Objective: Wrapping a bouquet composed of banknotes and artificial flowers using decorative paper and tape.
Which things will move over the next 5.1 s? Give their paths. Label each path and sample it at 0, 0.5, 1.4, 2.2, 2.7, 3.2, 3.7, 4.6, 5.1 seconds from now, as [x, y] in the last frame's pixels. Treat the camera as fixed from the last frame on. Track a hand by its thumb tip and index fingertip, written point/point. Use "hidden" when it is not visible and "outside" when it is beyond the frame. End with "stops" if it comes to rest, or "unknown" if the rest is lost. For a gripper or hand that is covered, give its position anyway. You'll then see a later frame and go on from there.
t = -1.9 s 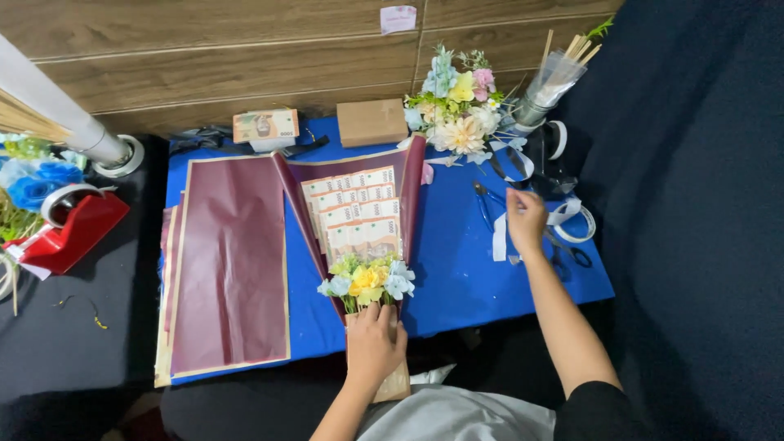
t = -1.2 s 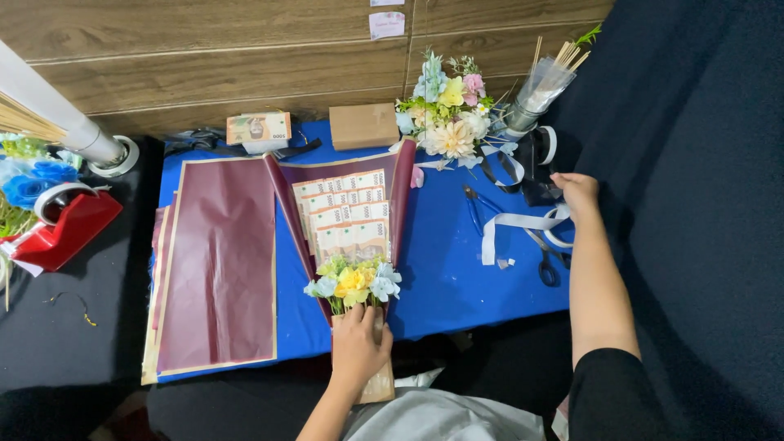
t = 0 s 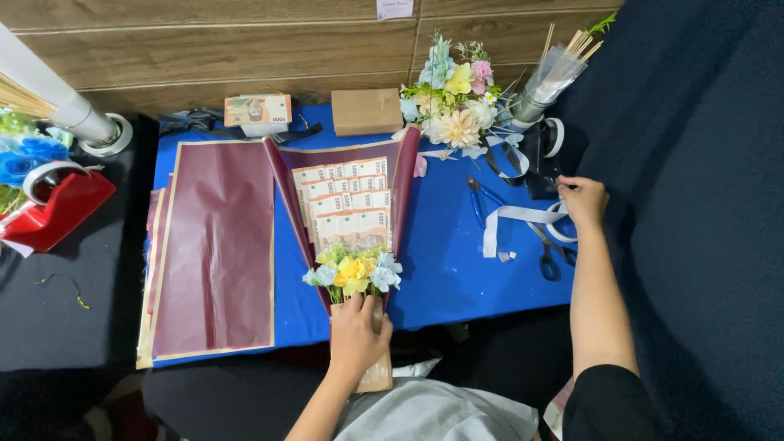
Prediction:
strip of clear tape: [551, 181] [541, 206] hidden hidden hidden hidden hidden hidden hidden
left hand: [384, 315]/[378, 307] [382, 318]/[384, 315] [390, 328]/[383, 322] [387, 327]/[384, 318] [390, 326]/[384, 317] [389, 327]/[383, 318] [386, 328]/[383, 316] [386, 328]/[384, 321] [389, 327]/[384, 324]
right hand: [560, 188]/[560, 179] [533, 206]/[541, 193] [415, 306]/[401, 299] [410, 310]/[394, 303] [408, 309]/[397, 304] [403, 303]/[398, 307] [405, 313]/[405, 309] [401, 311]/[399, 299] [399, 309]/[397, 309]

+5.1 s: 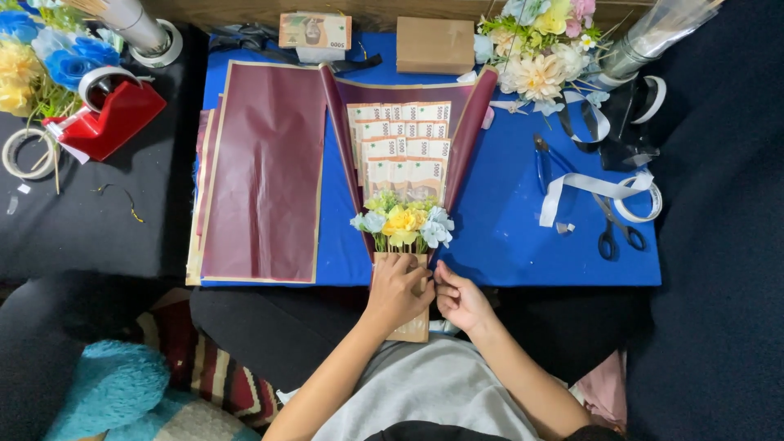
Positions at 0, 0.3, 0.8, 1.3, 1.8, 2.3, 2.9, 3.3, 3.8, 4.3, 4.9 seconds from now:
left hand: [431, 282]/[427, 278] [430, 281]/[426, 277] [431, 282]/[426, 275] [435, 269]/[423, 278] [427, 274]/[424, 273] [419, 269]/[419, 271] [418, 270]/[414, 272] [416, 269]/[419, 268] [416, 279]/[421, 275] stops
right hand: [440, 265]/[438, 264] [438, 264]/[436, 265] [434, 263]/[431, 270] [432, 264]/[430, 265] [429, 263]/[429, 261] [428, 262]/[429, 261] [425, 264]/[430, 261] [423, 265]/[430, 262] [427, 273]/[429, 260] [440, 267]/[431, 257] [654, 165]/[656, 154]

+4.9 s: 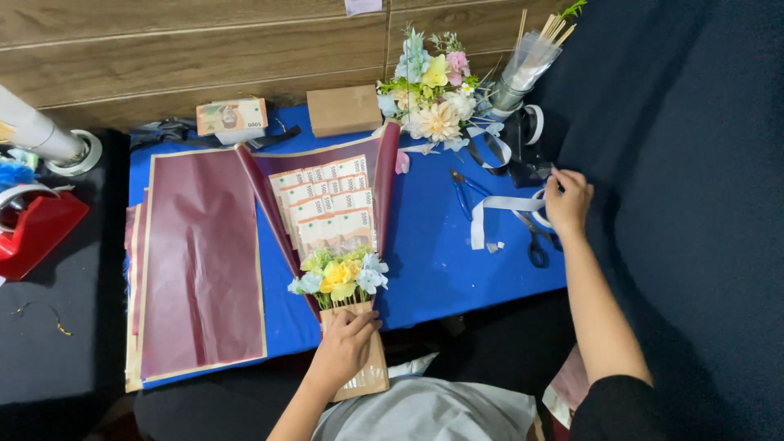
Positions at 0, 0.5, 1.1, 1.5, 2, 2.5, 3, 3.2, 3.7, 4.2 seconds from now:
strip of clear tape: [546, 169] [534, 156] [539, 168] [538, 169] [540, 176] hidden hidden hidden hidden hidden
right hand: [551, 178]/[550, 169] [541, 155]/[539, 153] [548, 172]/[550, 159] [548, 176]/[545, 168] [535, 188]/[541, 169] [413, 309]/[398, 309] [410, 314]/[395, 314] stops

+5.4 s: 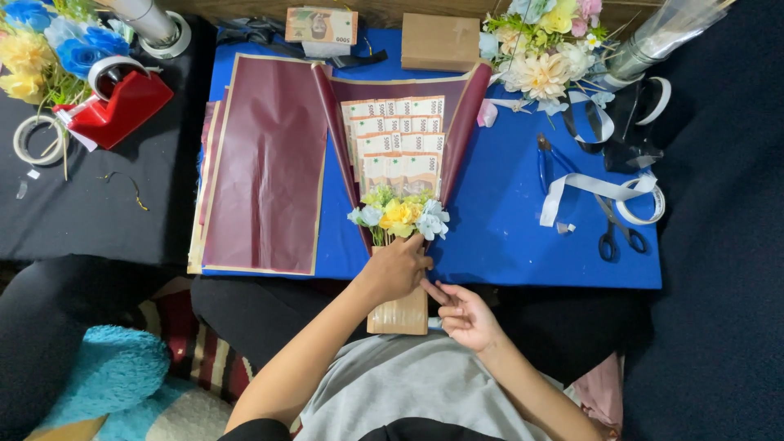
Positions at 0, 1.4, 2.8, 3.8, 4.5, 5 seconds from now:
banknote and flower bouquet in maroon wrap: [399, 183] [400, 185] [399, 186] [385, 173] [409, 165] [418, 172]
left hand: [417, 272]/[426, 268] [421, 273]/[428, 268] [389, 282]/[371, 269] [383, 282]/[373, 266] [392, 284]/[383, 264] [393, 289]/[383, 270]
right hand: [446, 287]/[437, 279] [411, 297]/[420, 306] [417, 286]/[424, 266] [440, 283]/[431, 275] [631, 191]/[645, 178] [659, 157]/[662, 152]

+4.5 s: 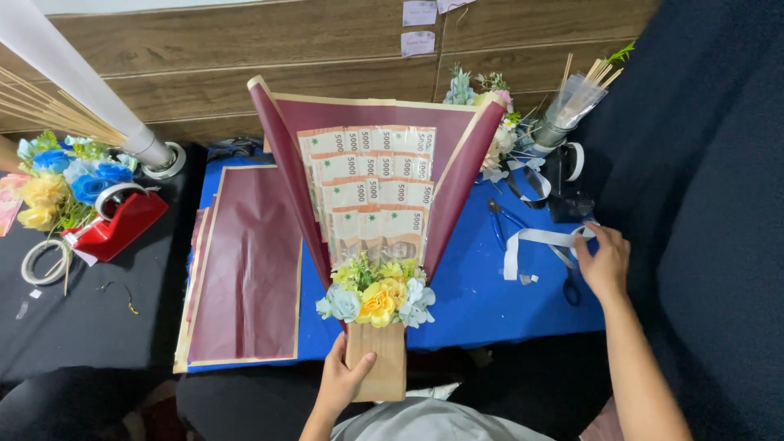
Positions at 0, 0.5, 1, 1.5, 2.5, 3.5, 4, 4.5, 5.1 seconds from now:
banknote and flower bouquet in maroon wrap: [377, 239] [387, 244] [387, 243] [385, 244] [379, 243] [379, 208] [408, 242] [400, 256] [401, 258]
strip of clear tape: hidden [585, 207] [577, 200] [576, 197] [578, 205] [564, 228] [359, 305] hidden hidden
left hand: [374, 351]/[365, 333] [376, 357]/[366, 339] [378, 357]/[367, 345] [378, 359]/[367, 345] [375, 355]/[364, 344] [330, 329]/[309, 306] [311, 318]/[318, 300] [311, 320]/[321, 299] [315, 317]/[327, 302]
right hand: [578, 236]/[588, 223] [594, 204]/[598, 199] [586, 193]/[584, 196] [584, 197]/[585, 195] [586, 206]/[586, 197] [556, 234]/[567, 221] [382, 313]/[375, 304] [352, 305]/[346, 295] [345, 304]/[342, 295]

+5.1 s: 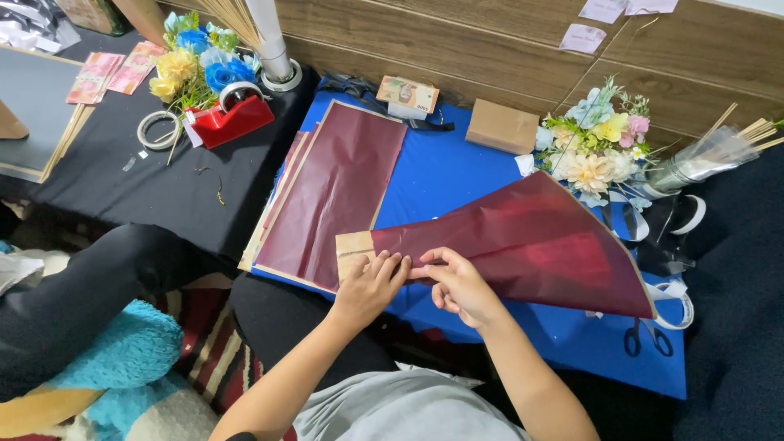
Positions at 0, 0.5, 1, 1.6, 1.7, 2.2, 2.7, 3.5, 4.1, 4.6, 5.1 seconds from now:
banknote and flower bouquet in maroon wrap: [496, 245] [505, 242] [508, 234] [521, 220] [525, 221] [479, 184] [472, 208] [459, 234] stops
left hand: [394, 269]/[408, 260] [392, 268]/[409, 258] [389, 268]/[400, 255] [402, 273]/[403, 256] [403, 274]/[405, 258] [422, 287]/[398, 268] [441, 298]/[428, 284] [439, 310]/[412, 303] [311, 249]/[280, 240] [265, 240]/[265, 246] [298, 252]/[297, 248]
right hand: [426, 268]/[424, 259] [430, 276]/[428, 265] [416, 300]/[410, 267] [423, 299]/[409, 272] [423, 299]/[407, 271] [475, 307]/[471, 292] [523, 302]/[521, 293] stops

